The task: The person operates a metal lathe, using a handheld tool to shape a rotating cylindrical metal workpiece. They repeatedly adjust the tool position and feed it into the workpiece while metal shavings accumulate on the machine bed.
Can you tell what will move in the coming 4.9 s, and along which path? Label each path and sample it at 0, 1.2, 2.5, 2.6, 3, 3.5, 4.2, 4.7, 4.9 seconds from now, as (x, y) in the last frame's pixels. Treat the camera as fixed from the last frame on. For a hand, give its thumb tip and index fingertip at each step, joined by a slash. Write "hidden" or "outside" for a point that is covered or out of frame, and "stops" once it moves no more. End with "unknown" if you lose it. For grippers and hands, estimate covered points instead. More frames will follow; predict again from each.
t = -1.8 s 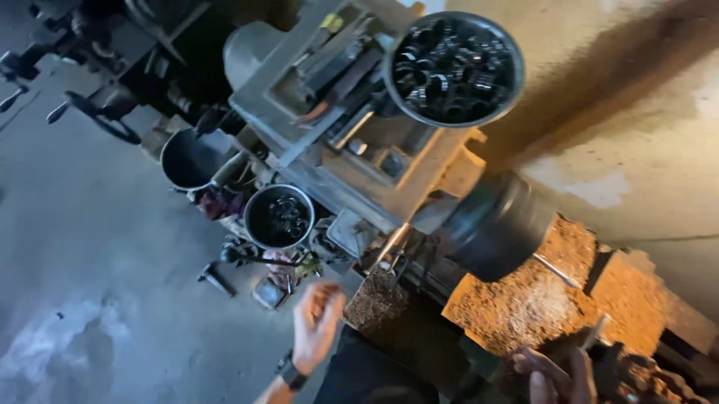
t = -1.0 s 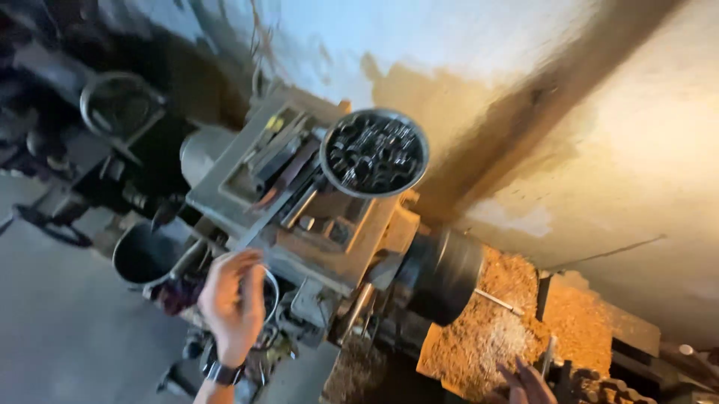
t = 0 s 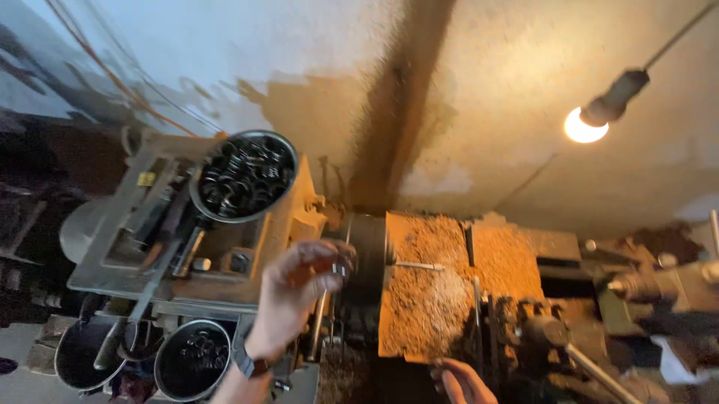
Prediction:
slotted metal ring: (340, 264) (438, 283) hidden hidden hidden hidden hidden hidden hidden
left hand: (339, 277)/(337, 254) (444, 307)/(433, 269) (436, 268)/(438, 257) stops
right hand: (447, 378)/(444, 366) (451, 287)/(447, 280) (439, 269)/(430, 270) stops

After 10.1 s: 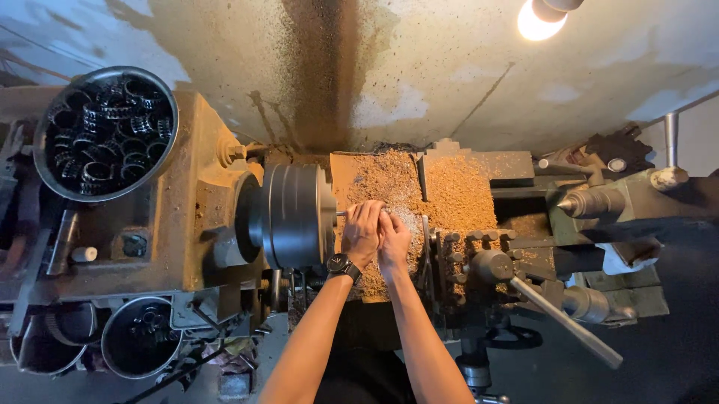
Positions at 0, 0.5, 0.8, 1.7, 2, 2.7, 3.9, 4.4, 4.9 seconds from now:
slotted metal ring: hidden hidden hidden (396, 259) (393, 264) (387, 227) hidden hidden hidden
left hand: (382, 215)/(381, 202) (382, 214)/(383, 200) (382, 213)/(382, 202) (376, 264)/(391, 267) (377, 267)/(391, 267) (384, 240)/(377, 215) (382, 212)/(382, 200) stops
right hand: (386, 212)/(380, 212) (386, 209)/(380, 208) (386, 212)/(379, 212) (390, 267)/(405, 247) (388, 276)/(398, 255) (401, 222)/(401, 215) (386, 210)/(379, 210) stops

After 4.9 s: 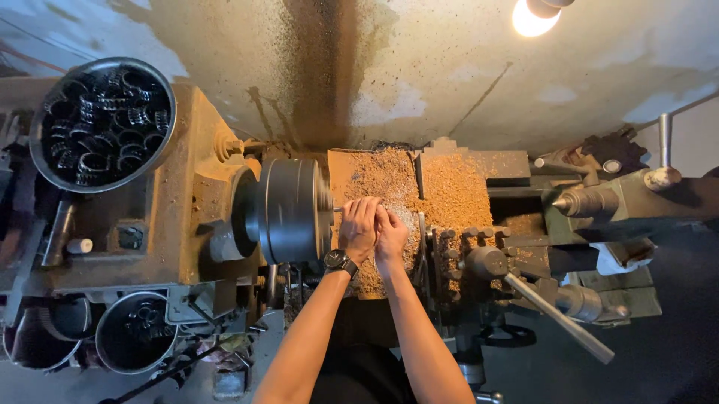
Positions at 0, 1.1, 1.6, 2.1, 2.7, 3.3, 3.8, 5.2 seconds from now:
slotted metal ring: hidden hidden hidden hidden hidden hidden (397, 232) (159, 373)
left hand: (378, 211)/(377, 198) (378, 210)/(378, 198) (378, 211)/(378, 197) (378, 210)/(378, 197) (377, 209)/(378, 197) (377, 210)/(377, 198) (382, 271)/(385, 250) (167, 366)/(145, 363)
right hand: (382, 208)/(376, 207) (383, 207)/(377, 208) (381, 209)/(376, 205) (382, 207)/(378, 205) (381, 205)/(374, 210) (382, 207)/(374, 207) (398, 234)/(401, 227) (363, 294)/(361, 279)

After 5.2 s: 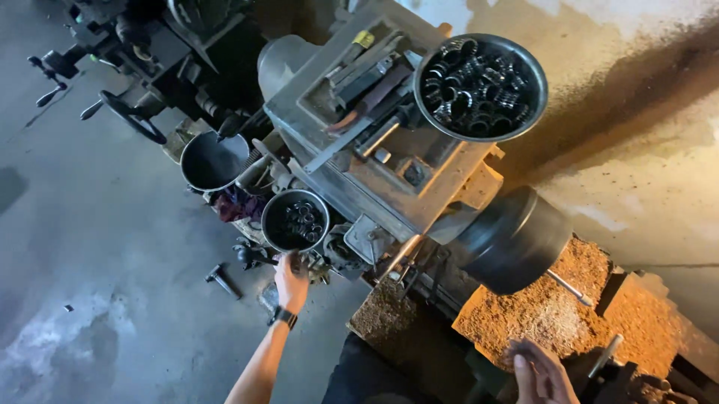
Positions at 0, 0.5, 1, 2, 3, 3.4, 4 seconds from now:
slotted metal ring: hidden hidden hidden (574, 223) outside (455, 326) (281, 224)
left hand: (303, 263)/(294, 249) (308, 173)/(297, 158) (485, 68)/(487, 63) (552, 247)/(582, 202) outside/(580, 370) (449, 343)/(450, 302) (274, 225)/(261, 210)
right hand: (523, 357)/(529, 343) (547, 363)/(555, 347) (515, 350)/(521, 339) (515, 365)/(518, 353) outside outside/(545, 392) (505, 383)/(509, 368)

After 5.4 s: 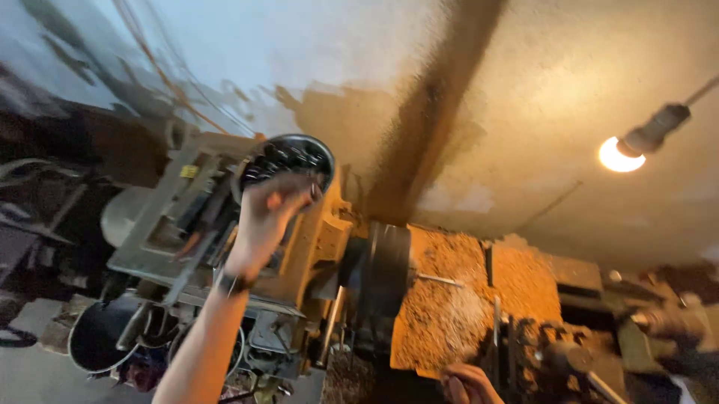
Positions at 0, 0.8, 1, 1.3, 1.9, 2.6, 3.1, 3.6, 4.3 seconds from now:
slotted metal ring: (313, 187) (460, 338) (462, 303) hidden hidden hidden hidden hidden hidden
left hand: (307, 196)/(309, 184) (461, 348)/(462, 316) (463, 315)/(459, 286) (453, 289)/(457, 273) (461, 284)/(461, 273) stops

